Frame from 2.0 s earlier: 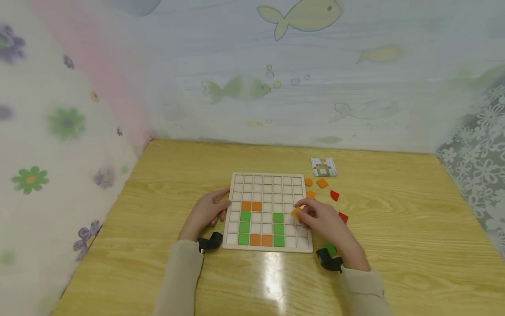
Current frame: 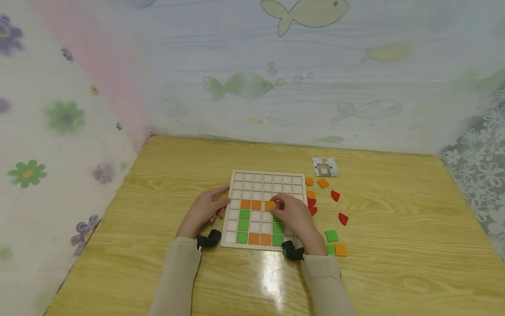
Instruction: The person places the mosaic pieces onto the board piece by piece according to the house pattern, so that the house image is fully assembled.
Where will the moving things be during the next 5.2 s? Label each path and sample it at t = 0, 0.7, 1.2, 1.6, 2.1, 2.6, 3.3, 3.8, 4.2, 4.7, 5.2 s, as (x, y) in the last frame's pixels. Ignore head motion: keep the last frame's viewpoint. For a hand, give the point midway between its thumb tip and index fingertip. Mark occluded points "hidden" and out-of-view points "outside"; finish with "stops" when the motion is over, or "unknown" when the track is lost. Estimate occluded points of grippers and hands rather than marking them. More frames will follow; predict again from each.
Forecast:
right hand: (268, 206) (266, 205) (266, 206) (268, 201) (283, 197) (294, 201) (311, 217) (329, 230) (334, 236) (333, 246) (334, 248)

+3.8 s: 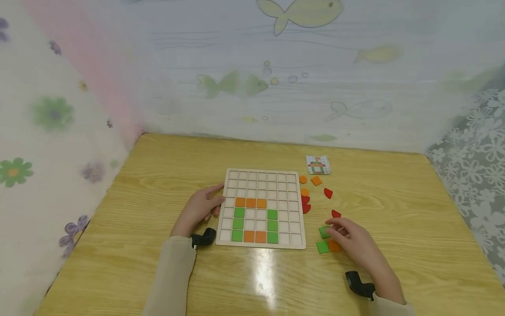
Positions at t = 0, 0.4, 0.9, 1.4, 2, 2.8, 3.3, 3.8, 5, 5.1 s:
orange square tile: (335, 246) (335, 246) (334, 245) (335, 244) (339, 238) (338, 234) (339, 234) (339, 233) (328, 219) (324, 217)
right hand: (322, 226) (327, 232) (327, 242) (328, 244) (329, 235) (329, 230) (331, 231) (335, 230) (324, 216) (319, 214)

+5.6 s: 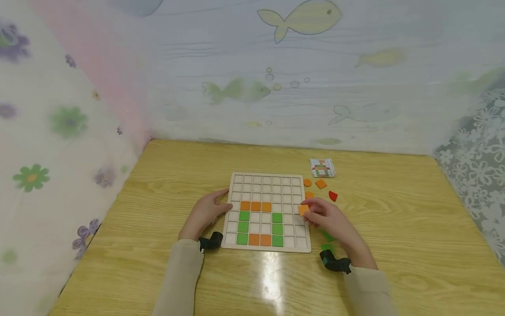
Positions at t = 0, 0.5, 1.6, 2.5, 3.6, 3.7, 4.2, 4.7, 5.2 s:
orange square tile: (304, 210) (286, 205) (277, 206) stops
right hand: (300, 209) (282, 205) (275, 206) (274, 208) (283, 201) (286, 201) (301, 197) (323, 191) (330, 192)

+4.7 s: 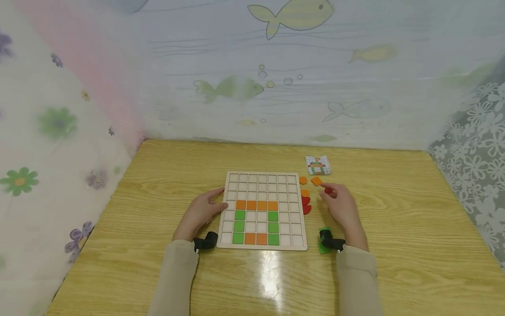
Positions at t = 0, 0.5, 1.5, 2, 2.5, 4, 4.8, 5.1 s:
red quarter-circle tile: (328, 191) (329, 192) (329, 192) (319, 194) (301, 196) (234, 202) (230, 205) (231, 205)
right hand: (319, 189) (326, 190) (325, 191) (315, 191) (298, 194) (233, 199) (230, 202) (230, 202)

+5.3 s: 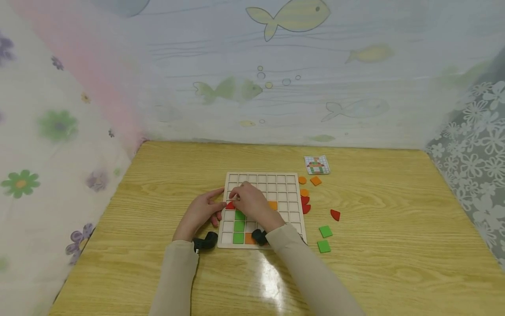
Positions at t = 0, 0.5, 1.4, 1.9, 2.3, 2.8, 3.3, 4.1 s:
right hand: (229, 200) (232, 200) (262, 207) (285, 206) (301, 205) (317, 204) (331, 205) (331, 213)

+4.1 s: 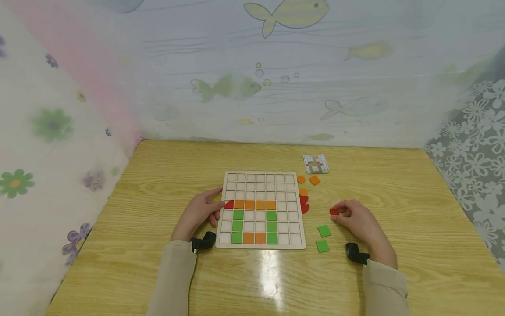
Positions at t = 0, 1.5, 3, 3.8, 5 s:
red quarter-circle tile: (335, 212) (339, 208) (305, 201) (289, 200) (276, 195)
left hand: (223, 196) (222, 195) (222, 195) (222, 196) (222, 185)
right hand: (330, 213) (331, 209) (301, 202) (284, 199) (273, 196)

